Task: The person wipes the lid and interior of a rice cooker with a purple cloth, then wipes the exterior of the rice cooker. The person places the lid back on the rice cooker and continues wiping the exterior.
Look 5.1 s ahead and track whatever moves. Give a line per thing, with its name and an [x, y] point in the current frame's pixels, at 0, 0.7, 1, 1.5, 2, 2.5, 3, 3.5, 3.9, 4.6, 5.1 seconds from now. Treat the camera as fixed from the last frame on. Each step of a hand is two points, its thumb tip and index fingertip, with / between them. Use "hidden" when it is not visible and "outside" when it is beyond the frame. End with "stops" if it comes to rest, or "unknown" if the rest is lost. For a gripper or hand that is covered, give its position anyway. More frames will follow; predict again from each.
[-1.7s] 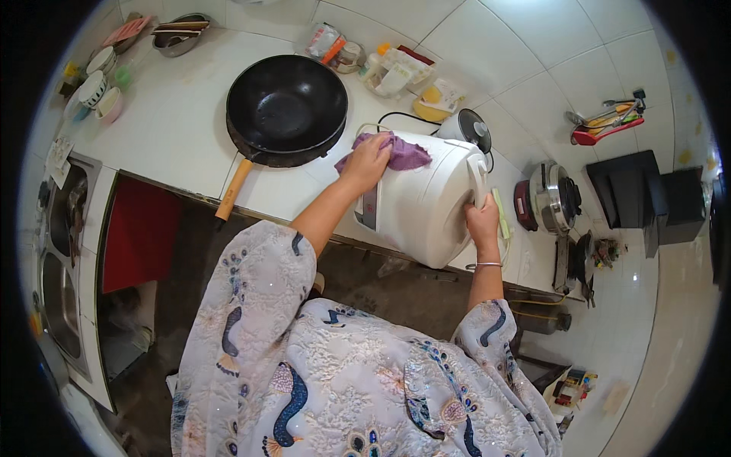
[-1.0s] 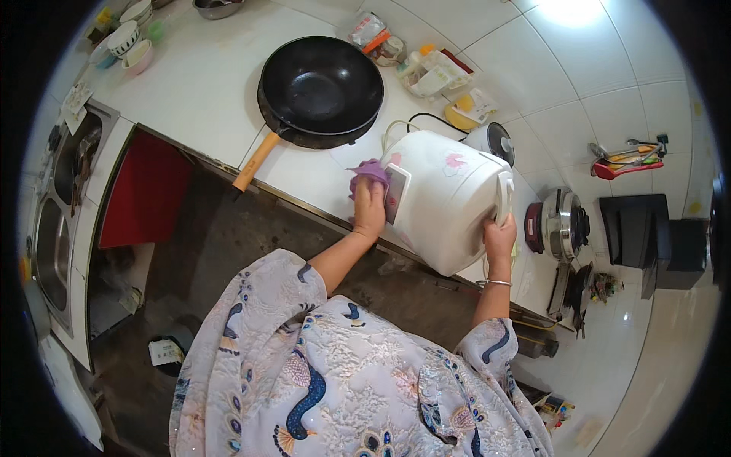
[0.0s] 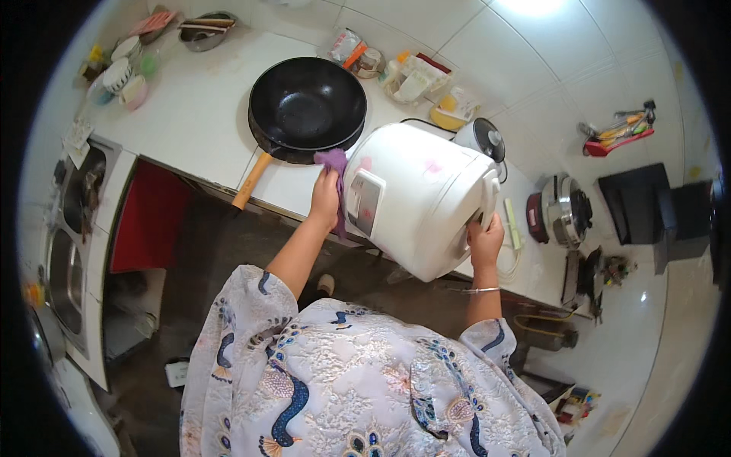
white rice cooker: [420, 200] [406, 199] [412, 200] [427, 212] [427, 207] [444, 211] [444, 220] [435, 211] [451, 220] [446, 220] [452, 225]
purple cloth: [333, 169] [348, 114] [355, 116] [359, 165] [358, 164] [414, 187] [441, 172] [374, 174] [407, 193] [417, 163] [391, 171]
left hand: [336, 164]/[347, 159] [355, 120]/[356, 119] [362, 121]/[365, 122] [366, 164]/[369, 169] [364, 166]/[365, 171] [447, 198]/[448, 179] [484, 190]/[494, 175] [375, 165]/[382, 166] [442, 209]/[450, 187] [415, 165]/[419, 160] [424, 195]/[425, 175]
right hand: [471, 219]/[475, 215] [458, 219]/[460, 223] [465, 228]/[467, 228] [496, 198]/[493, 199] [484, 184]/[483, 190] [493, 195]/[492, 200] [494, 199]/[493, 205] [492, 192]/[493, 199] [501, 201]/[499, 203] [502, 205]/[500, 209] [504, 207]/[503, 211]

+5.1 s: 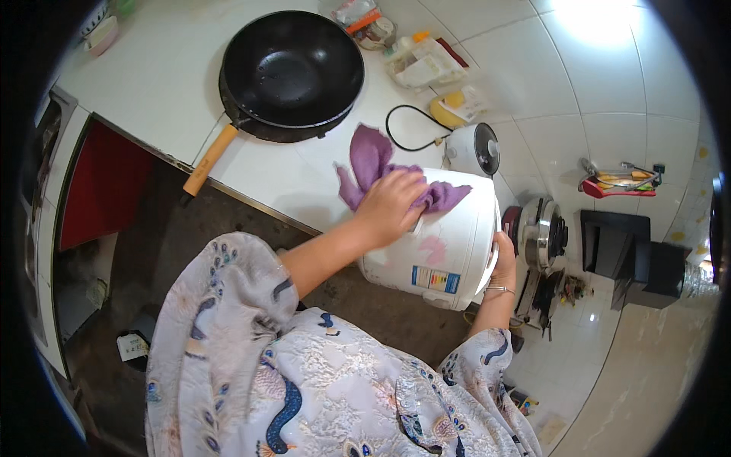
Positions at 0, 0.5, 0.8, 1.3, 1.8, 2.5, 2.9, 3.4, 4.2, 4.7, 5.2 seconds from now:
white rice cooker: [432, 238] [427, 245] [423, 241] [428, 229] [422, 215] [413, 210] [411, 209] [498, 248] [398, 191] [406, 207] [415, 205]
purple cloth: [383, 174] [384, 201] [403, 171] [354, 184] [341, 187] [315, 180] [334, 180] [421, 208] [314, 148] [323, 178] [370, 178]
cream rice cooker power cord: hidden hidden hidden hidden [402, 283] [399, 290] [399, 291] [443, 330] [371, 292] [375, 294] [371, 280]
left hand: [416, 210]/[422, 187] [416, 229]/[440, 198] [413, 181]/[422, 169] [357, 183]/[363, 173] [352, 192]/[350, 175] [311, 171]/[319, 163] [337, 180]/[345, 171] [420, 213]/[429, 197] [316, 149]/[325, 135] [329, 175]/[335, 174] [376, 182]/[382, 154]
right hand: [492, 232]/[489, 236] [491, 241]/[484, 232] [490, 233]/[483, 223] [494, 224]/[489, 229] [490, 205]/[482, 212] [481, 196]/[481, 193] [478, 185]/[471, 187] [580, 250]/[569, 247] [468, 179]/[461, 184] [467, 182]/[459, 191] [456, 189]/[460, 201]

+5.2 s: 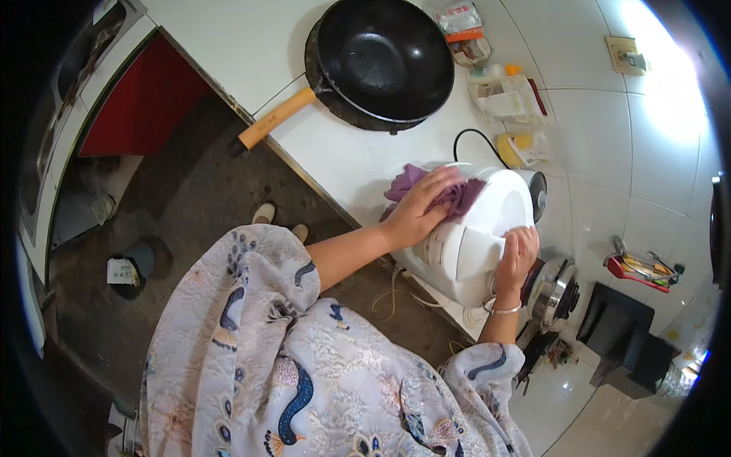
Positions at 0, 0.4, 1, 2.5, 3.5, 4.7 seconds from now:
purple cloth: [434, 192] [408, 175] [444, 185] [466, 149] [422, 190] [422, 242]
cream rice cooker power cord: [400, 290] [395, 287] [399, 293] [415, 311] [390, 291] [419, 309]
left hand: [437, 198]/[454, 174] [440, 189]/[453, 166] [459, 192]/[469, 173] [488, 160]/[481, 169] [438, 196]/[447, 177] [458, 265]/[467, 232]
right hand: [510, 231]/[508, 243] [513, 235]/[508, 242] [512, 233]/[508, 243] [505, 220]/[503, 233] [525, 215]/[519, 219] [525, 211]/[516, 217]

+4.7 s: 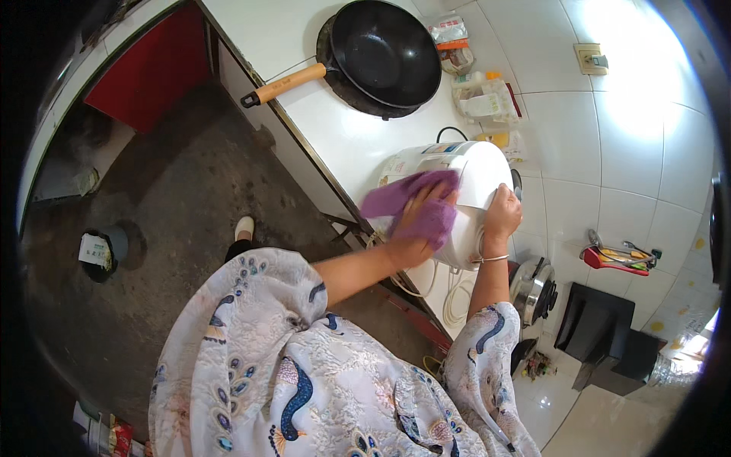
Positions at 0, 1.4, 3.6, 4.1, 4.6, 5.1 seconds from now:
white rice cooker: [452, 200] [447, 198] [452, 205] [453, 207] [446, 201] [450, 216]
purple cloth: [413, 203] [390, 175] [407, 221] [400, 209] [374, 187] [407, 212]
cream rice cooker power cord: [405, 288] [400, 287] [322, 210] [306, 206] [311, 198] [309, 182]
left hand: [448, 226]/[456, 193] [411, 179]/[403, 156] [423, 204]/[425, 191] [423, 213]/[426, 191] [371, 161]/[393, 159] [421, 225]/[423, 203]
right hand: [506, 186]/[497, 196] [506, 165]/[502, 168] [493, 195]/[507, 205] [495, 192]/[507, 202] [495, 176]/[502, 192] [501, 196]/[498, 203]

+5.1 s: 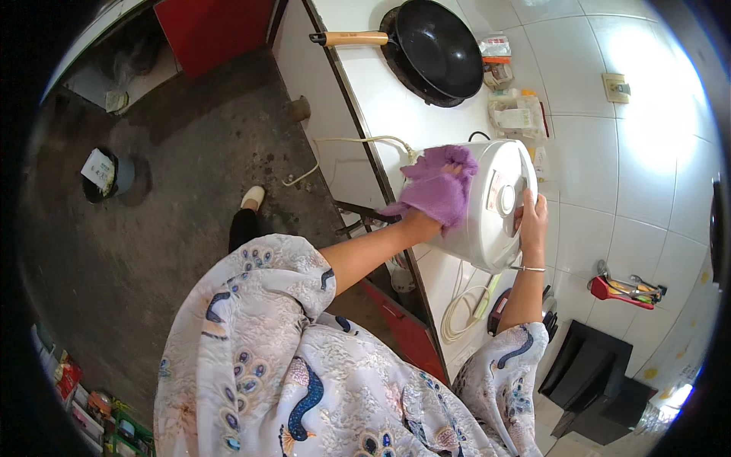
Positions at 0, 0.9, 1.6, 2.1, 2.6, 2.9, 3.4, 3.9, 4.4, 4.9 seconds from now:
purple cloth: [436, 186] [438, 192] [441, 183] [421, 166] [430, 166] [403, 171] [400, 144] [399, 162] [389, 164] [384, 166]
left hand: [448, 202]/[453, 180] [459, 201]/[459, 174] [458, 191]/[461, 174] [437, 170]/[439, 159] [435, 159]/[441, 157] [416, 168]/[416, 160] [397, 137]/[397, 128] [431, 171]/[428, 161] [414, 161]/[408, 160] [405, 176]/[398, 173]

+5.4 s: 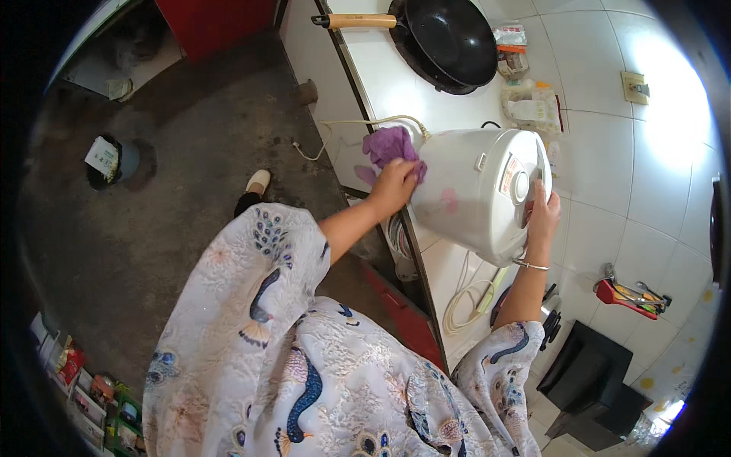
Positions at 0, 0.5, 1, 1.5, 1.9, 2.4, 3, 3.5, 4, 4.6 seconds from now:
white rice cooker: [480, 194] [477, 179] [477, 177] [491, 207] [491, 215] [491, 209] [483, 187] [494, 188] [489, 197] [491, 201]
purple cloth: [391, 152] [415, 178] [399, 187] [398, 176] [398, 184] [399, 184] [395, 178] [391, 85] [393, 79] [393, 79]
cream rice cooker power cord: [356, 121] [362, 115] [368, 117] [398, 119] [386, 140] [393, 131] [385, 126] [407, 123] [407, 146] [410, 160]
left hand: [414, 175]/[416, 162] [442, 209]/[445, 193] [410, 193]/[412, 181] [407, 173]/[407, 162] [418, 184]/[422, 172] [419, 183]/[422, 172] [401, 168]/[410, 169] [394, 53]/[411, 64] [409, 138]/[417, 129] [406, 168]/[407, 163]
right hand: [539, 182]/[535, 193] [527, 179]/[542, 172] [524, 180]/[540, 169] [534, 233]/[549, 214] [537, 247]/[551, 224] [535, 239]/[549, 218] [525, 208]/[541, 190] [523, 192]/[544, 194] [515, 222]/[527, 215] [519, 230]/[531, 221]

